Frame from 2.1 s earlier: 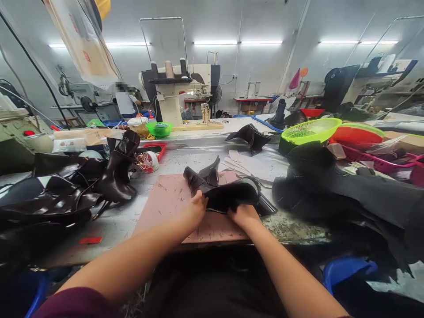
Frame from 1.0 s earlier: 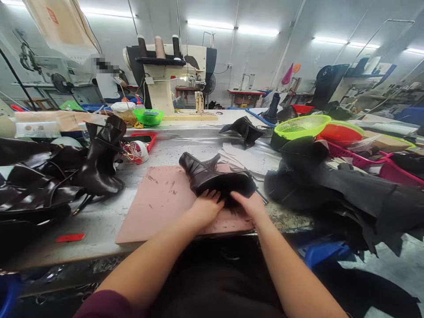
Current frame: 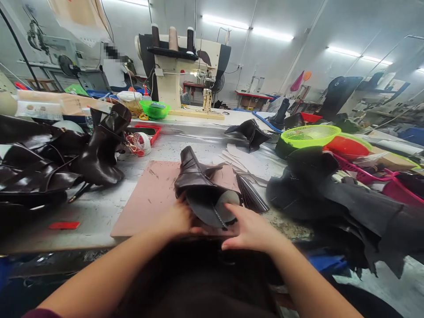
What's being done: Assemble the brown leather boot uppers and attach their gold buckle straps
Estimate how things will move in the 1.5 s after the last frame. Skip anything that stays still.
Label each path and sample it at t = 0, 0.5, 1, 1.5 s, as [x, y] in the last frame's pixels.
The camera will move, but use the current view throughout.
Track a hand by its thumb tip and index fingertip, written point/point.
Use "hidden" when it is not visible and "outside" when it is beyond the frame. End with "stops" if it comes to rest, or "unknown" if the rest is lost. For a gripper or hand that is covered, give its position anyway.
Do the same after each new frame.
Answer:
left hand: [206, 235]/[206, 213] [209, 258]/[212, 212] [221, 266]/[221, 216] [228, 260]/[227, 217]
right hand: [223, 249]/[224, 207] [227, 216]/[230, 218] [237, 206]/[236, 207] [237, 205]/[243, 207]

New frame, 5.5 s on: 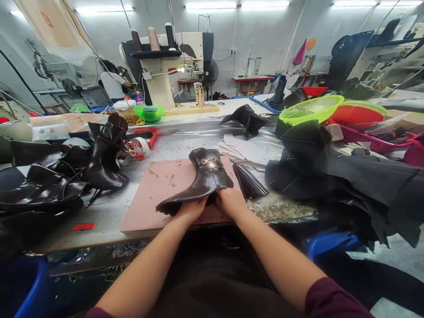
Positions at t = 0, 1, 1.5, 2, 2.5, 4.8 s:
brown leather boot upper with gold buckle strap: [205, 181] [206, 180] [206, 180] [206, 178] [206, 179] [189, 176]
left hand: [207, 194]/[203, 187] [206, 200]/[203, 189] [200, 204]/[203, 196] [203, 195]/[205, 186] [206, 199]/[207, 188] [199, 192]/[198, 179]

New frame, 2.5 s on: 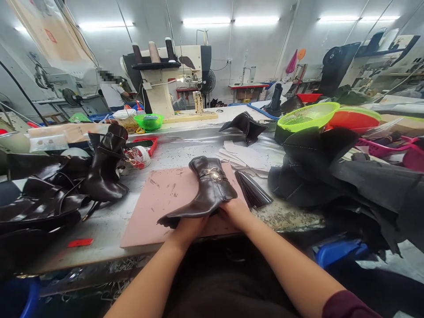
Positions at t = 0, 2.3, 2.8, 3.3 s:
brown leather boot upper with gold buckle strap: [209, 188] [191, 186] [193, 186] [194, 190]
left hand: [210, 210]/[211, 198] [203, 202]/[201, 189] [192, 200]/[196, 191] [189, 215]/[193, 205]

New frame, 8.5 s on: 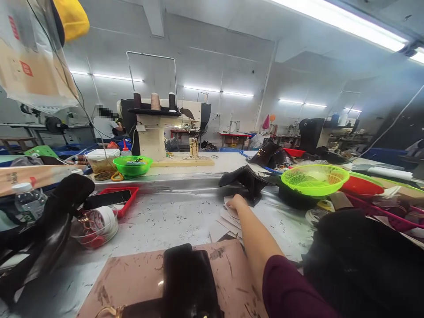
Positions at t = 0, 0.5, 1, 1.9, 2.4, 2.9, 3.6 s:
brown leather boot upper with gold buckle strap: [190, 292] [190, 292] outside outside outside outside outside
white heel stiffener sheet: [231, 208] [244, 209] outside hidden outside outside outside
right hand: [228, 198]/[230, 196] [243, 202]/[242, 203] outside unknown

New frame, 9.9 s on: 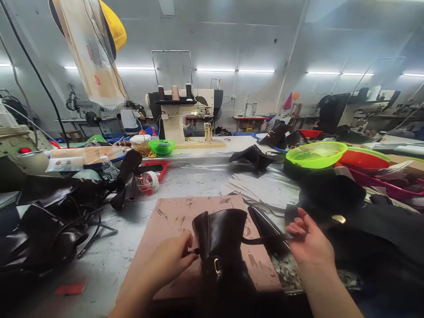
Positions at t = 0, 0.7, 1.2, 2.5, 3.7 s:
brown leather boot upper with gold buckle strap: [223, 261] [225, 269] [229, 276] [226, 267] [230, 271]
left hand: [194, 253]/[189, 253] [207, 264]/[206, 266] [213, 257]/[213, 258] [222, 238]/[217, 232] [228, 252]/[227, 243]
right hand: [301, 211]/[299, 211] [227, 249]/[221, 252] [228, 248]/[218, 249] [245, 226]/[237, 225] [227, 251]/[223, 223]

